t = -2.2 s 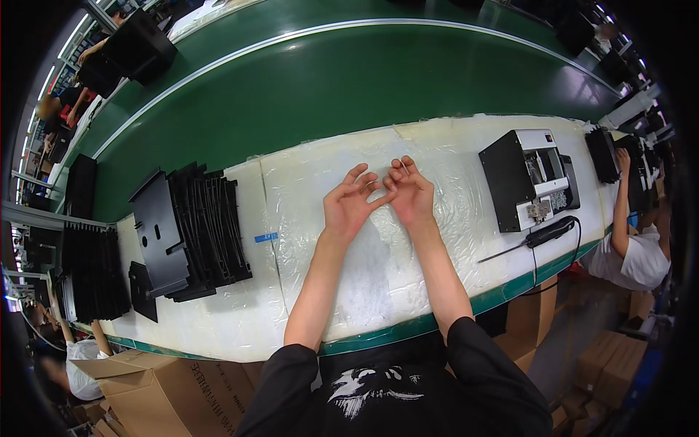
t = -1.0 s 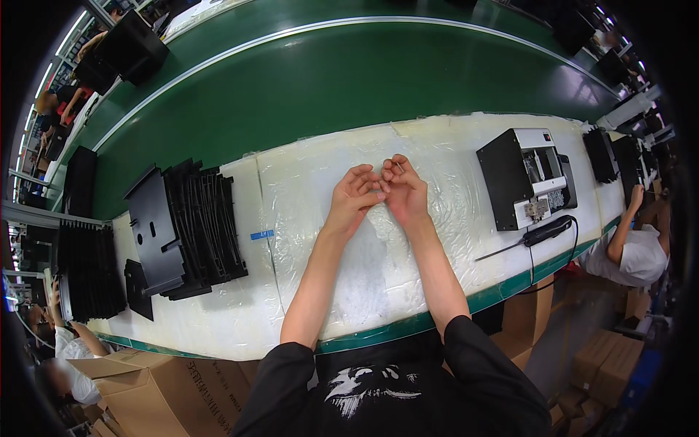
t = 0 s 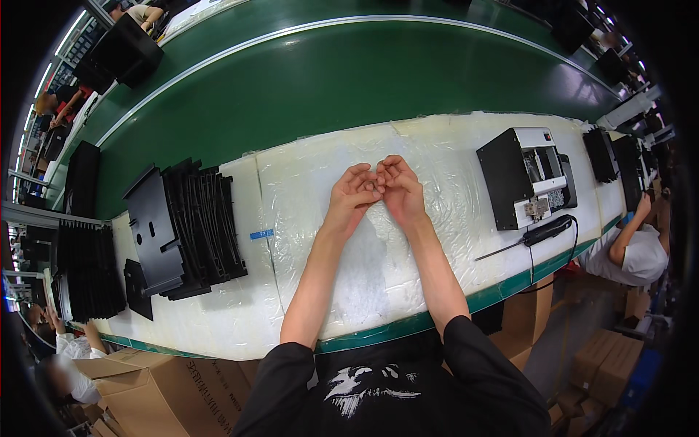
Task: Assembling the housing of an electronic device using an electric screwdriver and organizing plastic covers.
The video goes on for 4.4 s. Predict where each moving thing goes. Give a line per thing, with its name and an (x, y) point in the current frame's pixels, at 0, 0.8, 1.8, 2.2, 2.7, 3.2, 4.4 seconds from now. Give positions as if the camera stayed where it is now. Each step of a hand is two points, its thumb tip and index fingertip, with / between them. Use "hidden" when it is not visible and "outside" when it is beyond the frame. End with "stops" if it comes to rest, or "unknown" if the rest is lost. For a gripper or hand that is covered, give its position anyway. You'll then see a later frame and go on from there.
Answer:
left hand: (376, 197)/(369, 166) (376, 196)/(368, 166) (368, 196)/(366, 165) (344, 183)/(349, 160) (334, 176)/(340, 157) (334, 176)/(341, 158) (334, 175)/(340, 164)
right hand: (392, 181)/(387, 162) (391, 180)/(386, 162) (389, 177)/(385, 163) (385, 176)/(381, 164) (384, 175)/(381, 165) (382, 176)/(378, 166) (372, 180)/(370, 171)

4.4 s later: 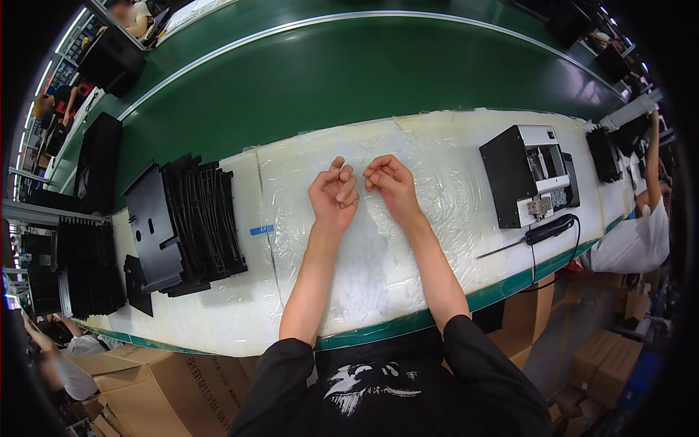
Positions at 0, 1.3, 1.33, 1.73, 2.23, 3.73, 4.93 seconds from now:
left hand: (335, 171)/(341, 159) (347, 181)/(337, 153) stops
right hand: (374, 176)/(372, 167) (359, 183)/(361, 173) stops

